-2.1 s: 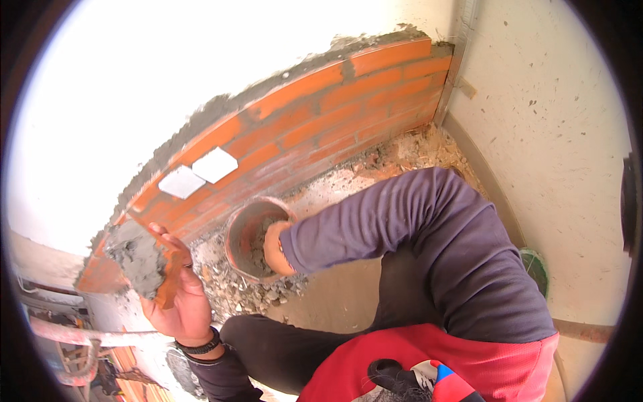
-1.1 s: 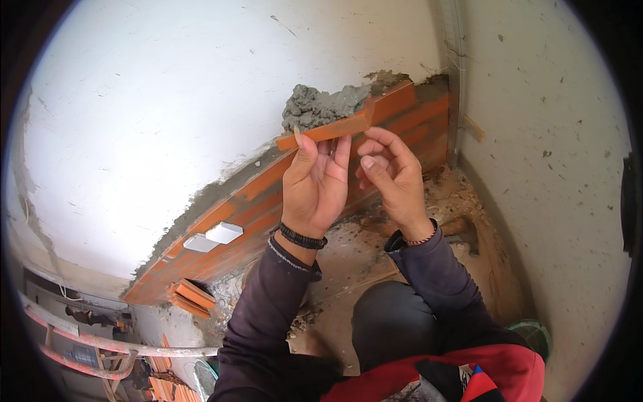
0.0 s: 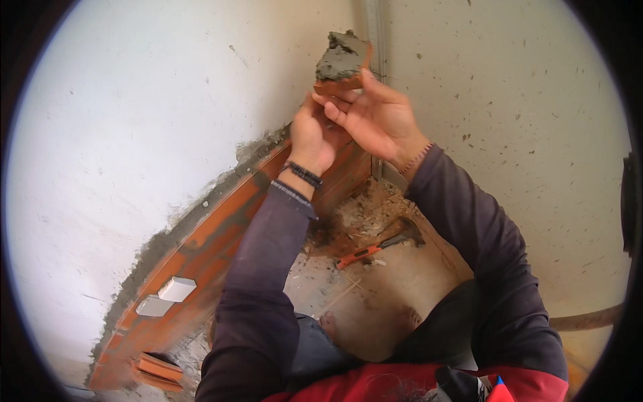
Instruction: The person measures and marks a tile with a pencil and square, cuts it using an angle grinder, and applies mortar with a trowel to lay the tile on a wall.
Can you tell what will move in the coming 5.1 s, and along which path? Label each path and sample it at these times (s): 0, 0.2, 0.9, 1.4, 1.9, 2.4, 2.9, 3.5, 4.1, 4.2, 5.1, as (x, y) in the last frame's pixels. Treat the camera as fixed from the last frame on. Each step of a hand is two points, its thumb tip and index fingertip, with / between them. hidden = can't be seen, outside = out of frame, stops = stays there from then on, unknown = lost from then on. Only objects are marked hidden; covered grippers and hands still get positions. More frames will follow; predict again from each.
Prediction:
orange brick tile with mortar: (344, 68) (344, 79) (351, 88) (352, 84) (349, 80) (349, 78) (349, 77) (350, 78) stops
left hand: (304, 89)/(333, 87) (271, 98)/(284, 95) (291, 110)/(291, 106) (307, 114)/(307, 109) (332, 106)/(330, 103) (331, 101)/(324, 82) (334, 90)/(335, 74) (331, 93)/(324, 75) (301, 117)/(286, 104) (300, 119)/(285, 107) (311, 122)/(294, 108)
right hand: (365, 70)/(342, 65) (353, 77)/(342, 72) (349, 86)/(344, 82) (341, 83)/(348, 86) (331, 85)/(351, 86) (329, 83)/(346, 88) (333, 79)/(347, 85) (337, 78)/(353, 85) (341, 76)/(359, 81) stops

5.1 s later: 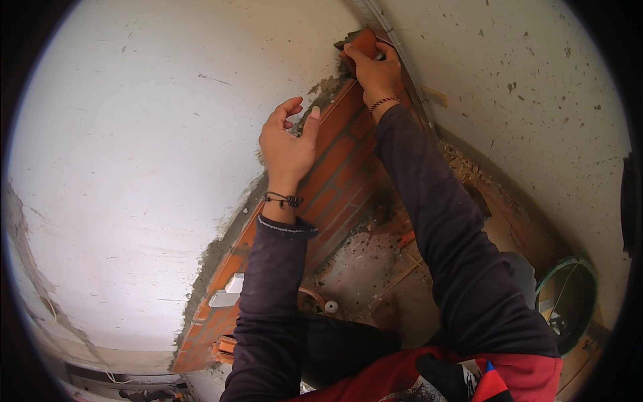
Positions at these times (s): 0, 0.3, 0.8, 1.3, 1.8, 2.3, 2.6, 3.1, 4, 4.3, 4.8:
orange brick tile with mortar: (362, 45) (362, 46) (367, 48) (370, 50) (374, 51) (372, 53) (373, 54) (372, 58) (370, 63) (378, 69) (378, 69)
left hand: (316, 114)/(297, 102) (310, 123)/(292, 110) (307, 131)/(290, 118) (309, 133)/(293, 120) (313, 134)/(297, 121) (315, 136)/(298, 121) (319, 136)/(301, 123) (320, 138)/(303, 126) (324, 133)/(306, 120) (320, 127)/(302, 113) (325, 323)/(338, 301)
right hand: (346, 47)/(376, 47) (346, 49)/(379, 47) (348, 50)/(381, 51) (352, 52)/(390, 59) (354, 55)/(387, 60) (359, 56)/(380, 61) (362, 55)/(381, 60) (364, 56)/(383, 63) (373, 56)/(387, 62) (393, 64)/(392, 69) (396, 125)/(400, 125)

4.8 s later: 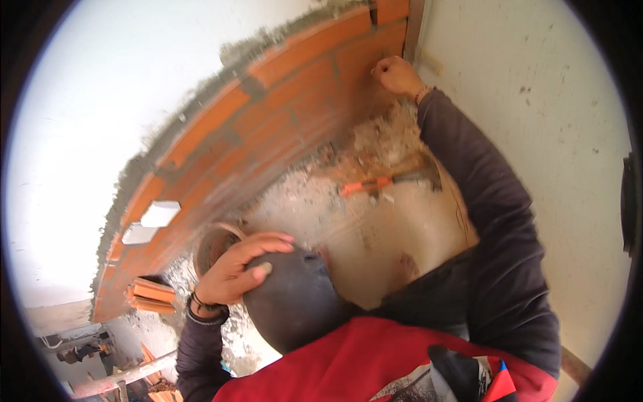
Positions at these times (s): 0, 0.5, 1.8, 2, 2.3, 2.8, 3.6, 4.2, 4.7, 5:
claw hammer with orange handle: (392, 180) (385, 178) (489, 100) (491, 111) (467, 108) (479, 64) (492, 26) (483, 4) (482, 1) outside
left hand: (271, 275)/(285, 246) (278, 193)/(274, 167) (369, 23)/(367, 4) (380, 16)/outside (406, 64)/(430, 75) (437, 22)/(448, 48) (379, 19)/outside (381, 14)/outside (380, 12)/outside (376, 7)/(379, 3)
right hand: (376, 69)/(379, 71) (419, 178)/(412, 166) (554, 175)/(521, 156) (549, 193)/(517, 173) (512, 216)/(473, 204) (476, 209)/(498, 180) (515, 106)/(523, 97) (505, 89)/(511, 84) (514, 89)/(518, 85) (510, 99)/(516, 95)

